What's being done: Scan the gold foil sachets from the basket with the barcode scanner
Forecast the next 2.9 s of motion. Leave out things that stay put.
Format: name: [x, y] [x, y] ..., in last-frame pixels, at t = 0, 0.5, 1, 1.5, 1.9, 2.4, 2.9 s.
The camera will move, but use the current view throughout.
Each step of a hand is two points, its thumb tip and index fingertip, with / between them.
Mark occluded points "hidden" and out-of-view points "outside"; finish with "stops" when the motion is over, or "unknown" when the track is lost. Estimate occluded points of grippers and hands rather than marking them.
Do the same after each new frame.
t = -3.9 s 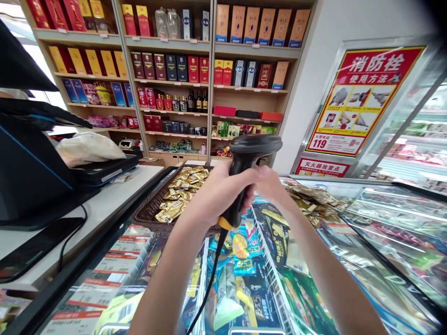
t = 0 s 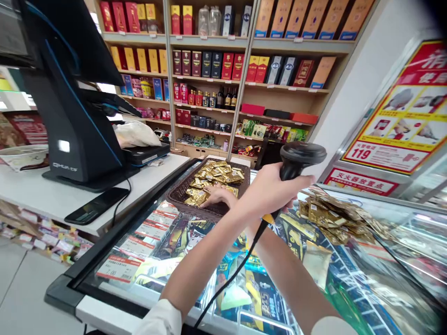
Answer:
gold foil sachet: [198, 198] [240, 185] [268, 176] [288, 170] [300, 157] [297, 152] [296, 154]
left hand: [317, 180]/[295, 190] [308, 180]/[299, 182] [308, 173]/[298, 176] [306, 177]/[297, 177] [306, 180]/[298, 184] [309, 181]/[299, 183] [305, 178]/[296, 184]

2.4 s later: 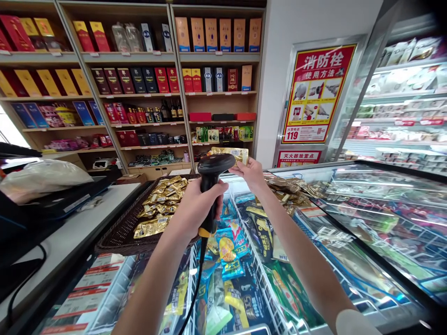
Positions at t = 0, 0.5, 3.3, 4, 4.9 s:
black handheld barcode scanner: [210, 181] [206, 182] [197, 180] [203, 183] [204, 181]
left hand: [229, 186]/[223, 190] [225, 185]/[219, 193] [216, 182]/[209, 190] [223, 180]/[215, 186] [224, 181]/[216, 192]
right hand: [235, 161]/[238, 160] [234, 162]/[237, 161] [217, 177]/[222, 175] [239, 159]/[241, 161] [234, 162]/[238, 164]

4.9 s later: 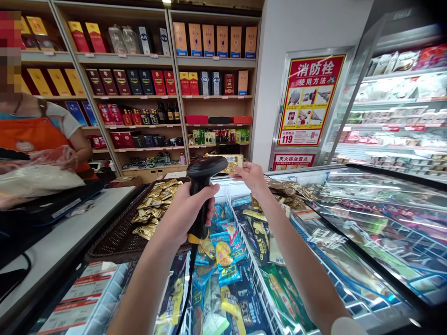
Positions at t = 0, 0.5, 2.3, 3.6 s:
black handheld barcode scanner: [202, 186] [201, 185] [189, 186] [200, 186]
gold foil sachet: [230, 163] [253, 171] hidden hidden
left hand: [222, 186]/[214, 197] [224, 186]/[211, 199] [211, 186]/[205, 196] [222, 185]/[213, 202]
right hand: [231, 166]/[235, 168] [258, 169]/[263, 173] unknown

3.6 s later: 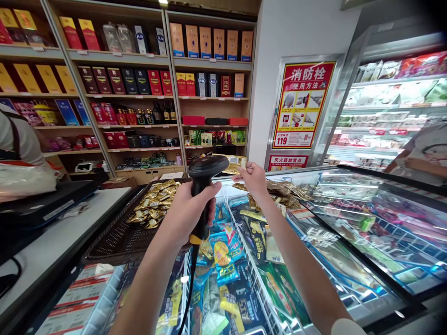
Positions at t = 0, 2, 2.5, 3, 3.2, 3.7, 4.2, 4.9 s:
black handheld barcode scanner: [203, 185] [205, 188] [212, 191] [192, 184] [185, 180] [200, 185] [205, 187] [206, 186]
gold foil sachet: hidden hidden hidden hidden [226, 171] [229, 163] [229, 164] [236, 170]
left hand: [224, 184]/[216, 200] [225, 191]/[216, 207] [234, 194]/[219, 214] [215, 184]/[206, 199] [209, 178]/[200, 191] [220, 183]/[211, 198] [224, 185]/[215, 200] [226, 185]/[216, 201]

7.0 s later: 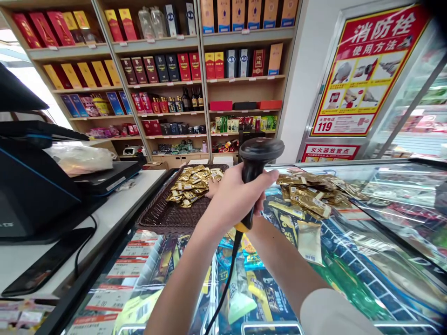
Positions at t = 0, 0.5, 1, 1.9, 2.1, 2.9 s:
black handheld barcode scanner: [254, 169] [254, 169] [241, 165] [240, 163] [246, 165] [248, 167]
left hand: [281, 172]/[265, 184] [279, 173]/[264, 183] [264, 163]/[250, 177] [264, 161]/[250, 174] [273, 167]/[256, 180] [272, 173]/[258, 181]

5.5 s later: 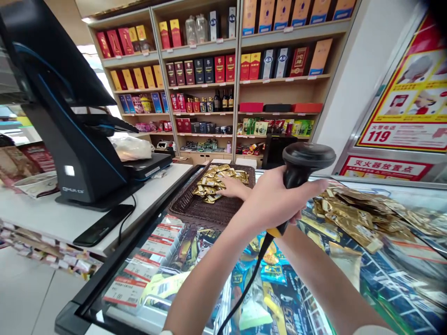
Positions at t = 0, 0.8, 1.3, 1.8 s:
black handheld barcode scanner: [298, 175] [280, 167] [275, 163] [281, 168]
gold foil sachet: hidden hidden [286, 166] [302, 146]
left hand: [328, 184]/[304, 201] [309, 171]/[289, 187] [302, 165]/[286, 178] [308, 170]/[292, 180]

